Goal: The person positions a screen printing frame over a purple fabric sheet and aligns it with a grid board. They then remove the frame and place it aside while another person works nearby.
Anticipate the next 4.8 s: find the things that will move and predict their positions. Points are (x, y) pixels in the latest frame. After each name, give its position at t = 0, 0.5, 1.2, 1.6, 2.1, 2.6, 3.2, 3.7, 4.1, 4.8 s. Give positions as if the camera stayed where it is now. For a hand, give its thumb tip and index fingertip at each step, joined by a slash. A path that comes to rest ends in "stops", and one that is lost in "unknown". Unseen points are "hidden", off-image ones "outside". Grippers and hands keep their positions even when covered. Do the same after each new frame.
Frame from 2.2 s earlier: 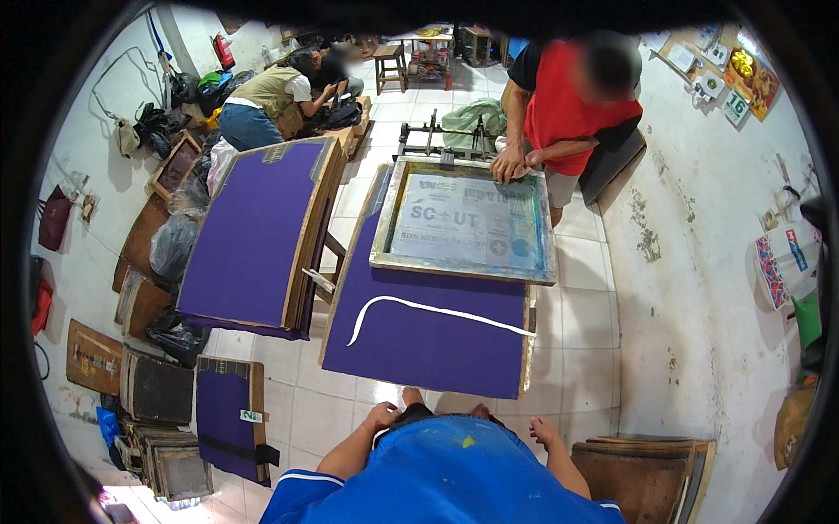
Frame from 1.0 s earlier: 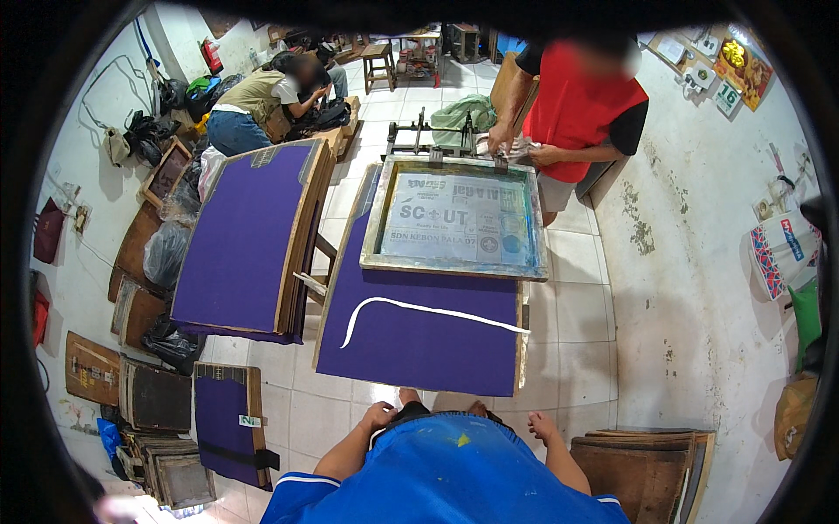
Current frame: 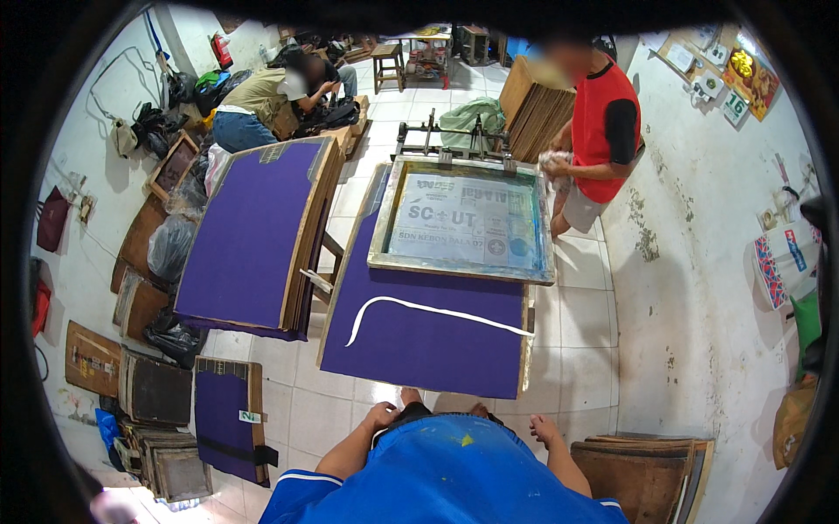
left hand: (399, 411)/(393, 409) (396, 406)/(390, 403) (418, 318)/(417, 306) (409, 290)/(393, 261) (407, 248)/(386, 231) stops
right hand: (530, 416)/(528, 419) (529, 414)/(528, 417) (529, 414)/(527, 416) (545, 365)/(551, 359) (451, 216)/(454, 201) (455, 185)/(473, 171) (520, 235)/(534, 218) (544, 262)/(561, 265) (545, 264)/(559, 272) (546, 265)/(559, 274)

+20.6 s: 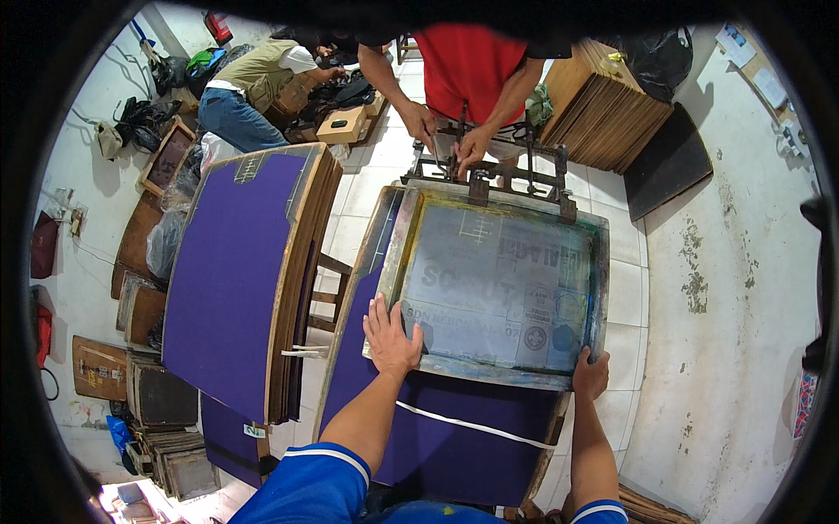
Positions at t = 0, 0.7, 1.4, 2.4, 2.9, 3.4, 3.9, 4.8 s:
left hand: (416, 326)/(395, 302) (416, 326)/(396, 302) (415, 326)/(395, 302) (408, 309)/(387, 276) (410, 311)/(388, 275) (403, 307)/(379, 278) stops
right hand: (588, 349)/(599, 358) (588, 349)/(599, 358) (587, 348)/(599, 358) (587, 343)/(603, 349) (597, 301)/(603, 323) stops

